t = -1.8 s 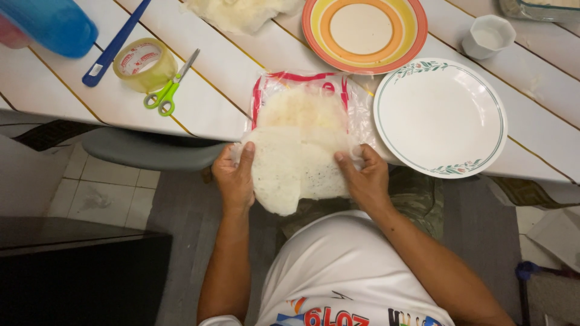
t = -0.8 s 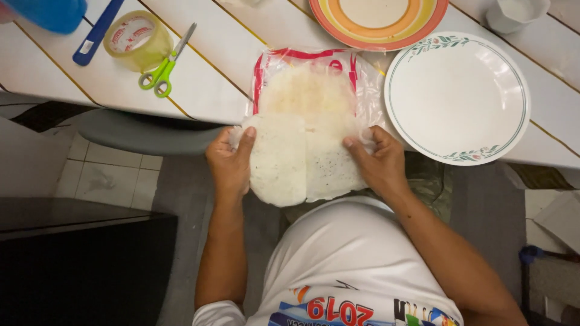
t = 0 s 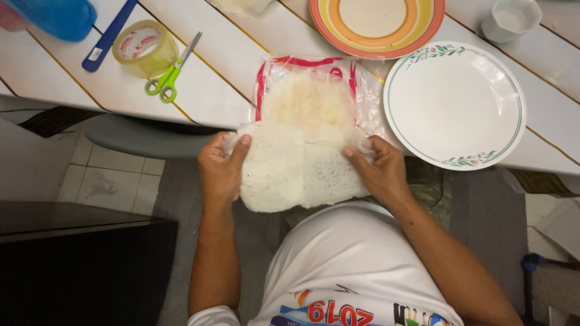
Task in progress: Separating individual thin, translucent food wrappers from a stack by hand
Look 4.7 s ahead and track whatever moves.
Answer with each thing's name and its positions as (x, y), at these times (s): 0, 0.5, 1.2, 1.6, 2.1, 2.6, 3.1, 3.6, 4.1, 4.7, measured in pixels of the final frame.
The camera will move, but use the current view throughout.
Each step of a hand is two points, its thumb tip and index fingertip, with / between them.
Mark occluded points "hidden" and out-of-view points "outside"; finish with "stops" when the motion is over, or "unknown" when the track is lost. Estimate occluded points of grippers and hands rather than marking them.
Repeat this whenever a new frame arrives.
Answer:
thin translucent food wrapper: (333, 169) (333, 167) (338, 164) (342, 151) (345, 127) (342, 125) (349, 123) (351, 121) (368, 120) (374, 107)
thin translucent food wrapper: (271, 168) (270, 168) (270, 165) (271, 146) (273, 119) (269, 114) (268, 111) (263, 108) (243, 104) (248, 90)
left hand: (247, 135)/(244, 142) (246, 138)/(243, 143) (254, 134)/(250, 141) (260, 108)/(252, 110) (264, 80)/(240, 92) (263, 76)/(241, 86) (259, 76)/(241, 89) (253, 73)/(240, 83) (234, 66)/(218, 74) (252, 48)/(236, 55)
right hand: (348, 148)/(354, 151) (350, 151)/(358, 153) (356, 152)/(364, 150) (357, 139)/(367, 136) (362, 116)/(388, 123) (358, 114)/(388, 120) (366, 112)/(388, 121) (370, 114)/(388, 120) (386, 106)/(407, 117) (402, 90)/(398, 89)

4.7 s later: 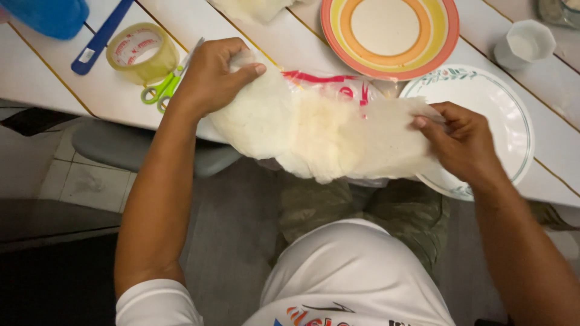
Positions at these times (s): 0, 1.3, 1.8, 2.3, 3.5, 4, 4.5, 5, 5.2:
thin translucent food wrapper: (390, 139) hidden outside outside hidden hidden hidden hidden hidden
thin translucent food wrapper: (256, 110) (242, 88) (237, 74) (241, 81) (292, 88) (313, 100) (304, 100) (299, 109) (300, 111)
left hand: (262, 67)/(244, 73) (257, 59)/(251, 66) (236, 46)/(233, 54) (240, 51)/(241, 57) (291, 88)/(285, 69) (318, 130)/(317, 105) (311, 129)/(315, 114) (300, 158)/(298, 134) (304, 164)/(303, 140)

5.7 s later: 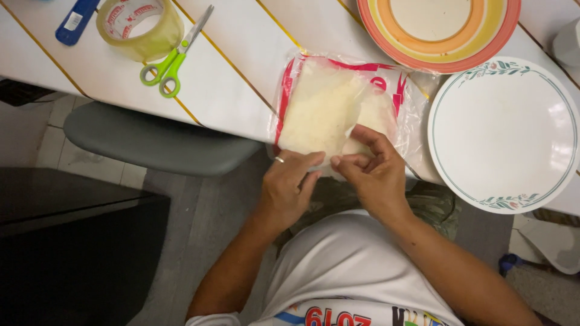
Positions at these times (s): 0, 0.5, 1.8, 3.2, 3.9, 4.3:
left hand: (318, 172)/(323, 153) (321, 165)/(323, 151) (325, 165)/(326, 157) (327, 165)/(327, 155) (332, 166)/(330, 155) (332, 167)/(331, 156)
right hand: (338, 164)/(355, 133) (341, 162)/(360, 130) (333, 166)/(360, 132) (334, 164)/(364, 132) (340, 168)/(367, 137) (344, 162)/(370, 137)

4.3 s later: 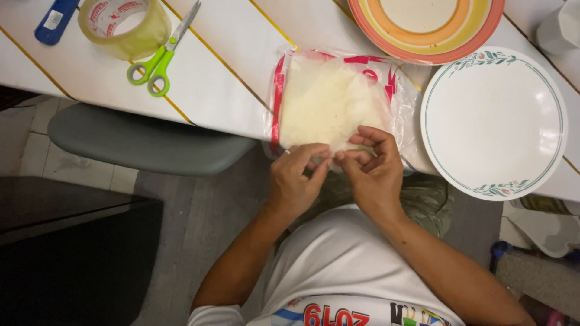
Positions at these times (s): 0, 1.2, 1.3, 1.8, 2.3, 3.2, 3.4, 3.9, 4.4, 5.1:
thin translucent food wrapper: (324, 109) (329, 114) (330, 114) (332, 118) (332, 122) (334, 120) (335, 125) (335, 126) (333, 129) (328, 134)
left hand: (328, 160)/(327, 149) (335, 168)/(334, 157) (334, 167)/(333, 156) (329, 169)/(329, 159) (325, 176)/(326, 169) (346, 158)/(343, 142) (336, 151)/(332, 137) (337, 155)/(331, 144) (333, 151)/(324, 139) (337, 153)/(332, 136)
right hand: (340, 155)/(364, 129) (345, 169)/(368, 137) (349, 164)/(369, 137) (366, 149)/(369, 144) (361, 151)/(371, 146) (349, 164)/(361, 149) (354, 160)/(366, 150) (349, 159)/(362, 144) (349, 158)/(356, 147) (352, 160)/(363, 144)

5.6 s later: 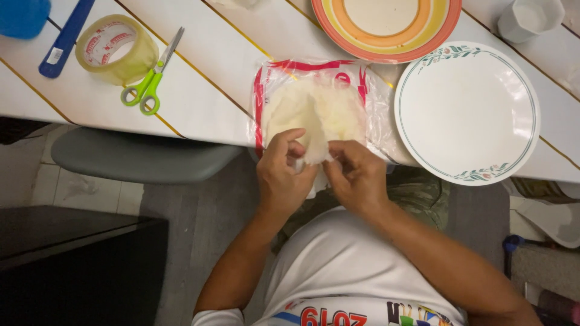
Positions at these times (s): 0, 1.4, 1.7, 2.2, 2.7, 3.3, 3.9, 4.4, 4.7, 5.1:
thin translucent food wrapper: (301, 140) (289, 147) (290, 145) (290, 151) (298, 154) (292, 147) (299, 169) (309, 180) (307, 179) (300, 171)
thin translucent food wrapper: (319, 152) (328, 142) (326, 145) (336, 149) (348, 149) (355, 142) (351, 157) (350, 168) (351, 155) (355, 144)
left hand: (311, 155)/(304, 133) (284, 140)/(277, 140) (284, 144)/(272, 129) (301, 138)/(295, 135) (293, 136)/(291, 143) (271, 136)/(273, 146) (290, 158)/(288, 158) (309, 163)/(304, 161) (327, 161)/(317, 167) (301, 147)/(297, 151)
right hand: (324, 158)/(323, 150) (345, 142)/(341, 145) (334, 152)/(334, 150) (340, 166)/(348, 151) (359, 126)/(362, 133) (379, 122)/(378, 134) (362, 151)/(368, 149) (363, 159)/(361, 154) (357, 162)/(363, 161) (380, 137)/(379, 140)

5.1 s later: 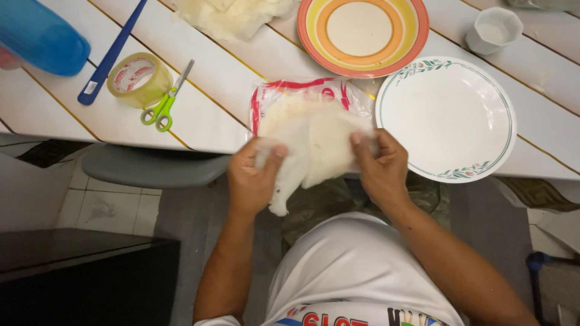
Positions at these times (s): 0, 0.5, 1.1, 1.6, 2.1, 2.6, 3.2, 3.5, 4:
thin translucent food wrapper: (284, 166) (282, 161) (282, 161) (283, 158) (277, 160) (271, 167) (226, 158) (237, 146) (239, 60)
thin translucent food wrapper: (335, 145) (346, 152) (350, 150) (352, 148) (357, 147) (359, 145) (371, 158) (369, 165) (380, 166)
left hand: (283, 145)/(281, 149) (261, 143)/(263, 152) (257, 143)/(259, 150) (256, 143)/(257, 151) (246, 143)/(247, 149) (237, 148)/(238, 153) (221, 139)/(218, 147) (235, 123)/(232, 131) (254, 29)/(241, 43)
right hand: (356, 137)/(356, 140) (368, 135)/(368, 139) (378, 131)/(378, 138) (383, 131)/(383, 138) (391, 130)/(391, 136) (396, 130)/(396, 136) (399, 135)/(399, 138) (388, 143)/(387, 142) (393, 149)/(390, 144)

